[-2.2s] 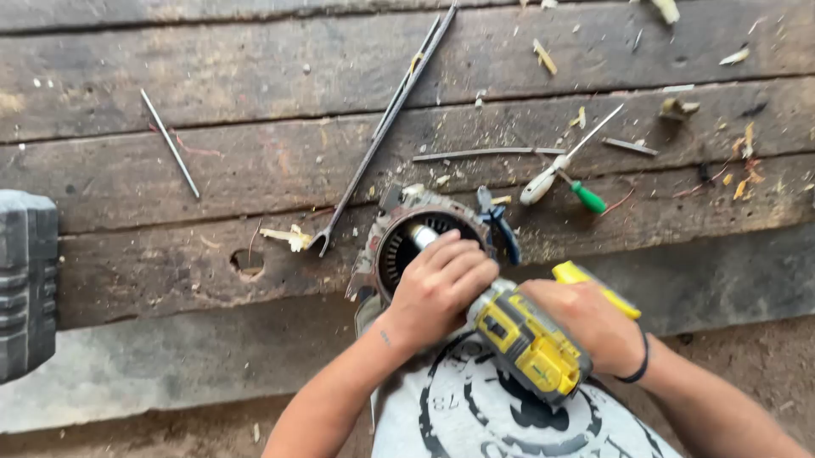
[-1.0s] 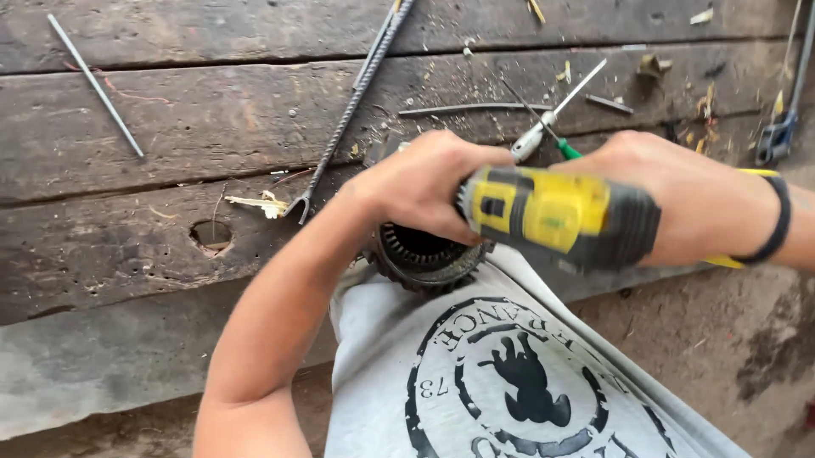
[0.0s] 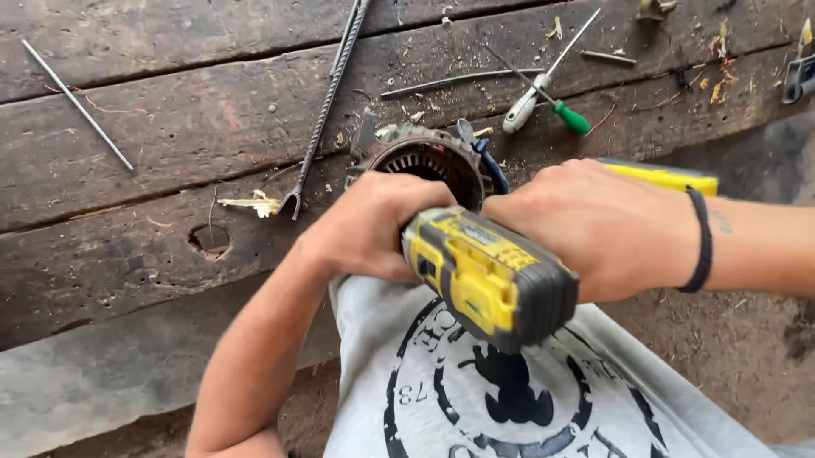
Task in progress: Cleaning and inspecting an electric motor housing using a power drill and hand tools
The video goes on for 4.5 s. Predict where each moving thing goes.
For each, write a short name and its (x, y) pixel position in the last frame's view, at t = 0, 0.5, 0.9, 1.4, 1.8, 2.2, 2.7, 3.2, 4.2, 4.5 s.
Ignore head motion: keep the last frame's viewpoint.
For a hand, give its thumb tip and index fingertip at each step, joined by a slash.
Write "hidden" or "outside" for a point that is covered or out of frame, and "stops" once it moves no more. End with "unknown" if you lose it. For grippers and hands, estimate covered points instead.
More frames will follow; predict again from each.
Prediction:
yellow and black cordless drill with wire brush: (481, 270) (501, 277) (550, 290) (588, 281) (621, 264) (622, 233) (588, 195) (591, 206) (586, 230) (584, 238)
left hand: (442, 263)/(454, 225) (452, 293)/(465, 254) (500, 302)/(502, 260) (523, 289)/(530, 243) (549, 255)/(557, 207) (551, 228)/(557, 173) (512, 201)/(530, 148) (521, 232)/(535, 192) (515, 274)/(523, 234) (519, 276)/(525, 234)
right hand: (518, 280)/(522, 247) (546, 278)/(555, 264) (581, 306)/(594, 277) (618, 293)/(628, 256) (650, 275)/(619, 236) (642, 235)/(620, 205) (611, 201)/(601, 183) (638, 224)/(634, 211) (635, 277)/(632, 254) (626, 271)/(612, 254)

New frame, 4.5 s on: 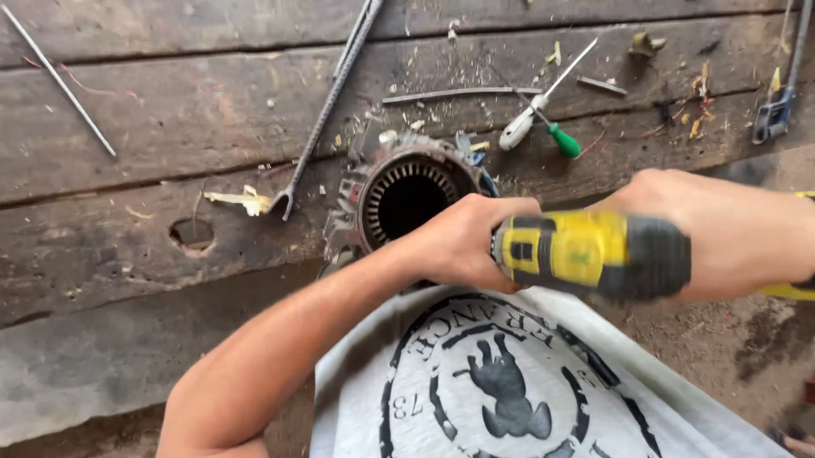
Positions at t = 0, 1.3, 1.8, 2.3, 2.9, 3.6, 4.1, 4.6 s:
yellow and black cordless drill with wire brush: (583, 252) (542, 264) (580, 269) (628, 218) (601, 241) (528, 366) (426, 342) (385, 352)
gray finned electric motor housing: (405, 197) (405, 197) (405, 197) (415, 205) (399, 170) (405, 183) (439, 237) (398, 263)
left hand: (518, 285)/(527, 244) (479, 300)/(487, 261) (518, 257)/(534, 206) (402, 133)/(396, 131) (355, 156)/(350, 171) (412, 248)/(385, 265) (434, 298)/(410, 317) (382, 327)/(350, 315)
right hand: (621, 287)/(608, 269) (575, 289)/(578, 268) (608, 288)/(608, 253) (584, 257)/(566, 221) (559, 267)/(551, 237) (497, 350)/(496, 333) (423, 352)/(426, 335) (383, 352)/(395, 347)

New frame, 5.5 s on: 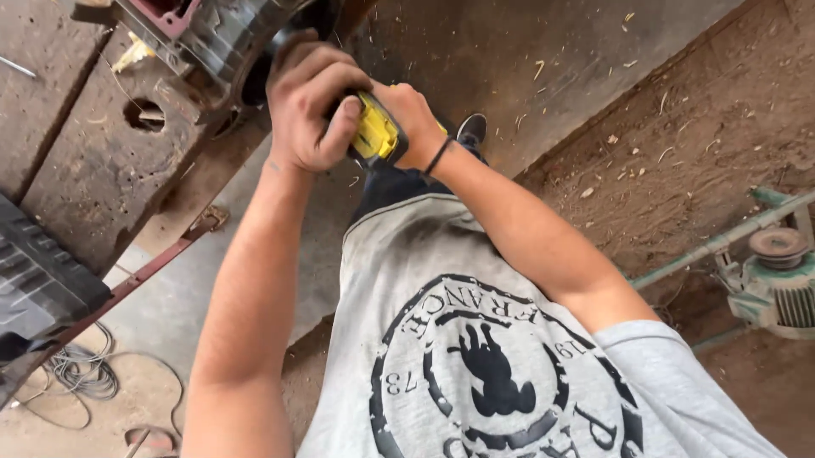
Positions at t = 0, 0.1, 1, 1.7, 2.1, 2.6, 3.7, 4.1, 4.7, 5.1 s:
yellow and black cordless drill with wire brush: (369, 127) (385, 151) (362, 129) (360, 114) (395, 151) (382, 150) (342, 110) (390, 159) (420, 158) (407, 144)
left hand: (356, 98)/(368, 89) (369, 126)/(381, 111) (342, 96)/(361, 86) (341, 74)/(359, 68) (373, 122)/(386, 107) (354, 121)/(372, 109) (287, 86)/(320, 64) (346, 143)/(372, 120) (375, 134)/(387, 123) (363, 114)/(374, 111)
right hand: (359, 123)/(359, 101) (378, 151)/(369, 122) (356, 125)/(354, 101) (350, 110)/(346, 85) (384, 144)/(390, 121) (387, 144)/(380, 113) (357, 98)/(357, 70) (404, 121)/(403, 115) (419, 135)/(430, 132) (399, 129)/(406, 118)

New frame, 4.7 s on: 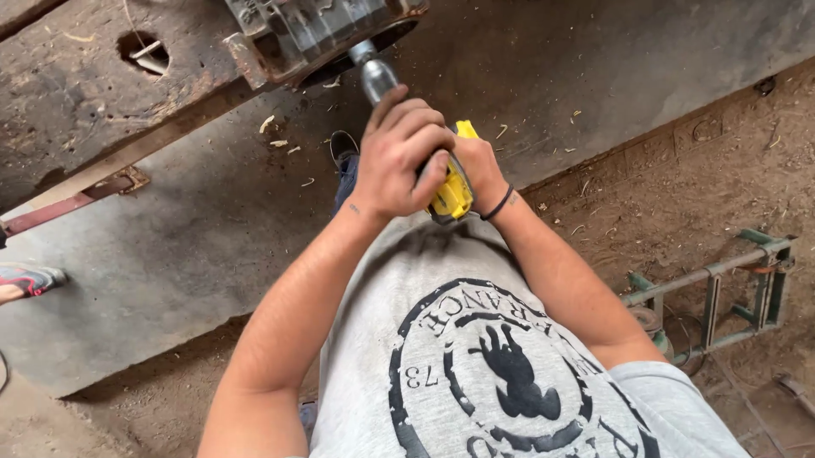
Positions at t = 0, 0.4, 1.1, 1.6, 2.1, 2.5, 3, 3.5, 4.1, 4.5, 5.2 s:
yellow and black cordless drill with wire brush: (446, 182) (440, 166) (435, 188) (410, 144) (402, 132) (417, 178) (418, 178) (392, 146) (409, 146) (383, 146) (387, 127)
left hand: (443, 151)/(449, 144) (437, 130)/(440, 130) (440, 156)/(438, 149) (415, 100)/(418, 100) (429, 82)/(415, 91) (461, 144)/(439, 143) (463, 142)/(436, 141) (448, 125)/(427, 109) (434, 190)/(436, 117) (400, 204)/(417, 114) (412, 177)/(415, 89)
right hand: (433, 159)/(444, 159) (421, 148)/(431, 141) (417, 158)/(418, 148) (400, 144)/(388, 88) (366, 129)/(375, 114) (379, 178)/(385, 167) (378, 186)/(382, 173) (342, 157)/(351, 134) (366, 150)/(368, 137) (377, 132)/(381, 109) (393, 147)/(391, 93)

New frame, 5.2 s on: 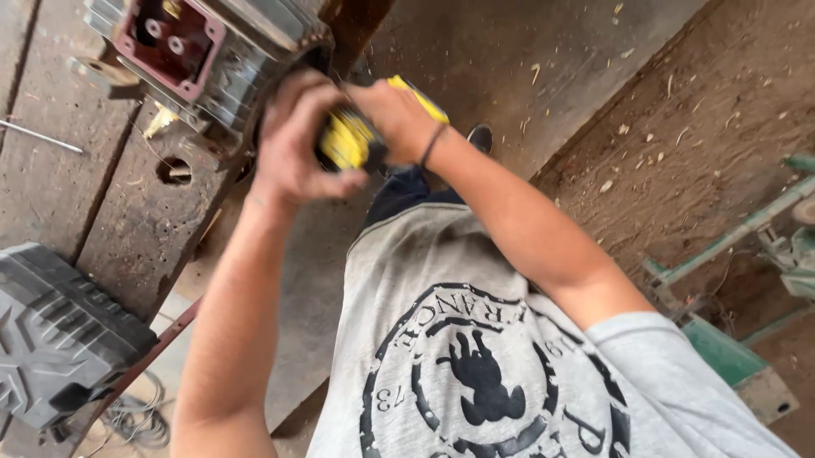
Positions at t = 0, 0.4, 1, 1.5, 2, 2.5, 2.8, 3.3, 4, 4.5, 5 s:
yellow and black cordless drill with wire brush: (346, 140) (447, 230) (245, 284) (56, 228) (30, 223) stops
thin slightly bent metal rod: hidden hidden hidden outside outside outside (273, 19) (322, 119) (332, 122) (328, 119) (321, 116)
left hand: (369, 178)/(340, 97) (452, 287)/(454, 205) (235, 300)/(208, 268) (90, 260)/(12, 232) (94, 267)/(13, 265) (317, 216)/(301, 193) (364, 141)/(366, 108) (314, 111)/(328, 104) (322, 110)/(331, 102) (319, 108)/(328, 100) (321, 117)/(339, 115)
right hand: (376, 151)/(347, 105) (435, 216)/(421, 181) (366, 193)/(353, 175) (401, 100)/(393, 88) outside outside (377, 64)/(363, 45) (365, 153)/(355, 141) (370, 148)/(358, 143) (365, 142)/(352, 137) (355, 144)/(346, 135)

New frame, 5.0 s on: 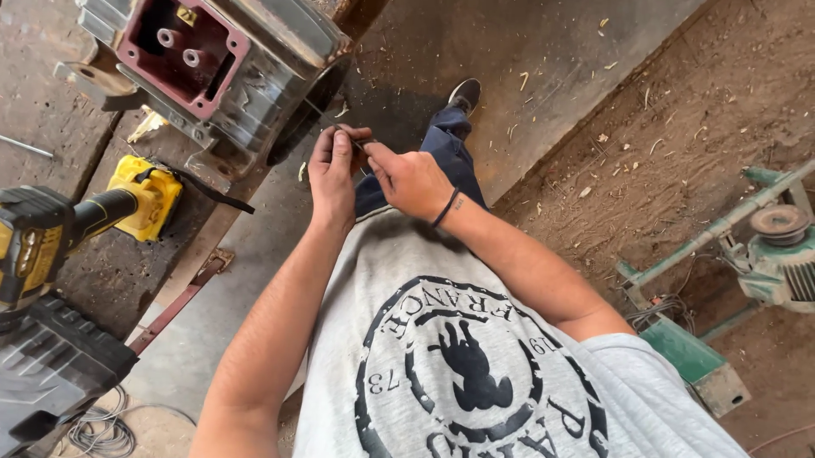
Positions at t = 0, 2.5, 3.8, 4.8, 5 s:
gray finned electric motor housing: (210, 70) hidden (225, 63) (229, 68) (215, 71)
thin slightly bent metal rod: (341, 131) (430, 132) (352, 136) (327, 135) (315, 128)
right hand: (373, 159)/(364, 149) (404, 138)/(388, 134) (394, 179)/(374, 148) (375, 183)/(344, 149) (365, 171)/(327, 137)

